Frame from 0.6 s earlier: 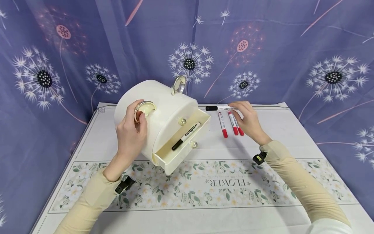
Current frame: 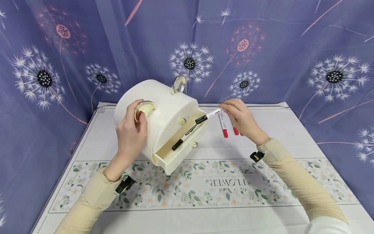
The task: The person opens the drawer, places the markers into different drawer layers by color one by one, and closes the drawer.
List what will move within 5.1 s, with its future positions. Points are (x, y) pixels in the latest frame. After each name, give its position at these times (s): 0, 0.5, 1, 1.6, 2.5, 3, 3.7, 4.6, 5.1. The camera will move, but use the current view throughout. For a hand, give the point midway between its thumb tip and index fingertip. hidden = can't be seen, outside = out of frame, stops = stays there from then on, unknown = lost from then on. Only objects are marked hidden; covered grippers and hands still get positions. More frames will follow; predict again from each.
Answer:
white marker with black cap: (209, 116) (197, 127) (191, 135) (186, 139) stops
right hand: (224, 108) (213, 115) (208, 121) (208, 125) (199, 146) (196, 147) (193, 146) (191, 144) (188, 143)

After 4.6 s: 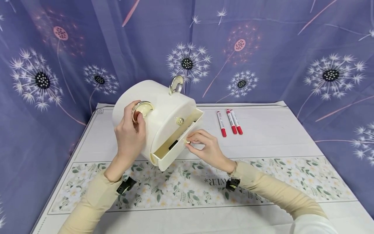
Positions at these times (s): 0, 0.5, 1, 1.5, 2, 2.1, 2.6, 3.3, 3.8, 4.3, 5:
right hand: (189, 144) (186, 142) (183, 140) (182, 140) (182, 140) (182, 140) (181, 140) (185, 143) (181, 147) stops

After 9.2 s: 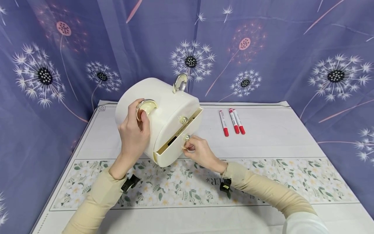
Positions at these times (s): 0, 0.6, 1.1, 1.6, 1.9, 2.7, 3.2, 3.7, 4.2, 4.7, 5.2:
cream bottom drawer with gold knob: (179, 149) (179, 149) (179, 149) (180, 147) (180, 147) (181, 147) (182, 148) (184, 149) (186, 151) stops
right hand: (186, 150) (186, 150) (188, 149) (187, 147) (186, 144) (188, 147) (191, 149) (195, 153) (198, 155) (199, 158) (205, 149)

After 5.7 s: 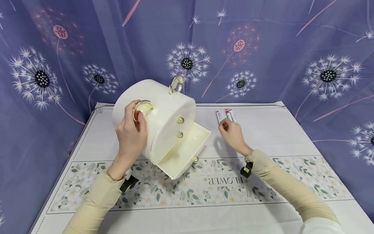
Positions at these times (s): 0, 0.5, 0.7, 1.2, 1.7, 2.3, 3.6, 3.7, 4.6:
white marker with red cap: (220, 120) (220, 120) (221, 123) (221, 124) (221, 120) (220, 119) (208, 130) (206, 133) (192, 147)
right hand: (222, 126) (225, 125) (224, 127) (225, 131) (228, 125) (228, 125) (217, 128) (215, 129) (202, 138)

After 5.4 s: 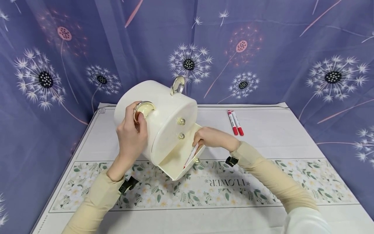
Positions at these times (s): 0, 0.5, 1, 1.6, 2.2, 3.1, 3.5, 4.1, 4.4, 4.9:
right hand: (197, 145) (196, 145) (197, 141) (215, 119) (231, 122) (235, 127) (235, 126) (238, 128) (235, 129) (234, 127)

